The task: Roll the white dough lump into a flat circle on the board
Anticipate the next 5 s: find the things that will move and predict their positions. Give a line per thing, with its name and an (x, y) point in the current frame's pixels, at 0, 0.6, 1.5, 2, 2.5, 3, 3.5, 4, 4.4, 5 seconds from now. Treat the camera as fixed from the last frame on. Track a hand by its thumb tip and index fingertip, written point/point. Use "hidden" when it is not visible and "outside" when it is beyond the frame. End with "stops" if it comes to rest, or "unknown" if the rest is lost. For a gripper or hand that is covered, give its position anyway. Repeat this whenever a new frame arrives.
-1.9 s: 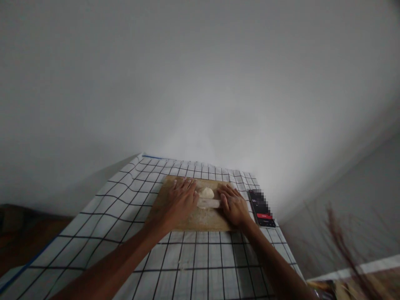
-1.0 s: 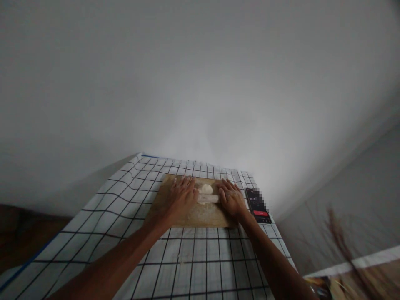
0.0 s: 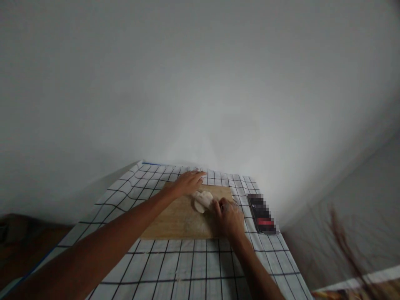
wooden rolling pin: (206, 201) (200, 206) (203, 196) (204, 207) (198, 222) (200, 205) (199, 207) (194, 217) (196, 210) (202, 202)
left hand: (202, 179)/(207, 174) (189, 189)/(194, 180) (193, 185)/(196, 177) (194, 195)/(196, 183) (203, 197)/(208, 192) (192, 182)/(193, 184) (185, 191)/(191, 182) (181, 210)/(186, 196) (184, 201)/(189, 187) (191, 184)/(195, 177)
right hand: (216, 202)/(219, 209) (213, 206)/(212, 201) (214, 182)/(212, 182) (218, 201)/(216, 196) (207, 226)/(215, 216) (210, 208)/(218, 210) (215, 201)/(212, 194) (212, 214)/(208, 206) (213, 206)/(210, 200) (214, 197)/(214, 192)

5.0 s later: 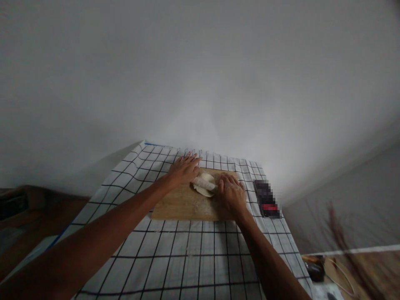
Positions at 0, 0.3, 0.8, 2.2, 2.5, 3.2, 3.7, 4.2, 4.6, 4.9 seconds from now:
wooden rolling pin: (208, 186) (203, 192) (202, 192) (221, 185) (237, 178) (229, 180) (230, 185) (236, 183) (221, 182) (213, 184)
white dough piece: (204, 184) (204, 184) (204, 184) (204, 184) (205, 189) (203, 194) (202, 197) (205, 192) stops
left hand: (197, 168)/(201, 161) (190, 182)/(196, 174) (193, 169)/(196, 168) unknown
right hand: (222, 182)/(221, 177) (218, 190)/(215, 186) (217, 188)/(219, 193) (230, 193)/(230, 198) (242, 189)/(233, 198) (235, 191)/(235, 204) (233, 195)/(235, 207) (240, 194)/(238, 206) (232, 184)/(236, 200) (223, 179)/(229, 190)

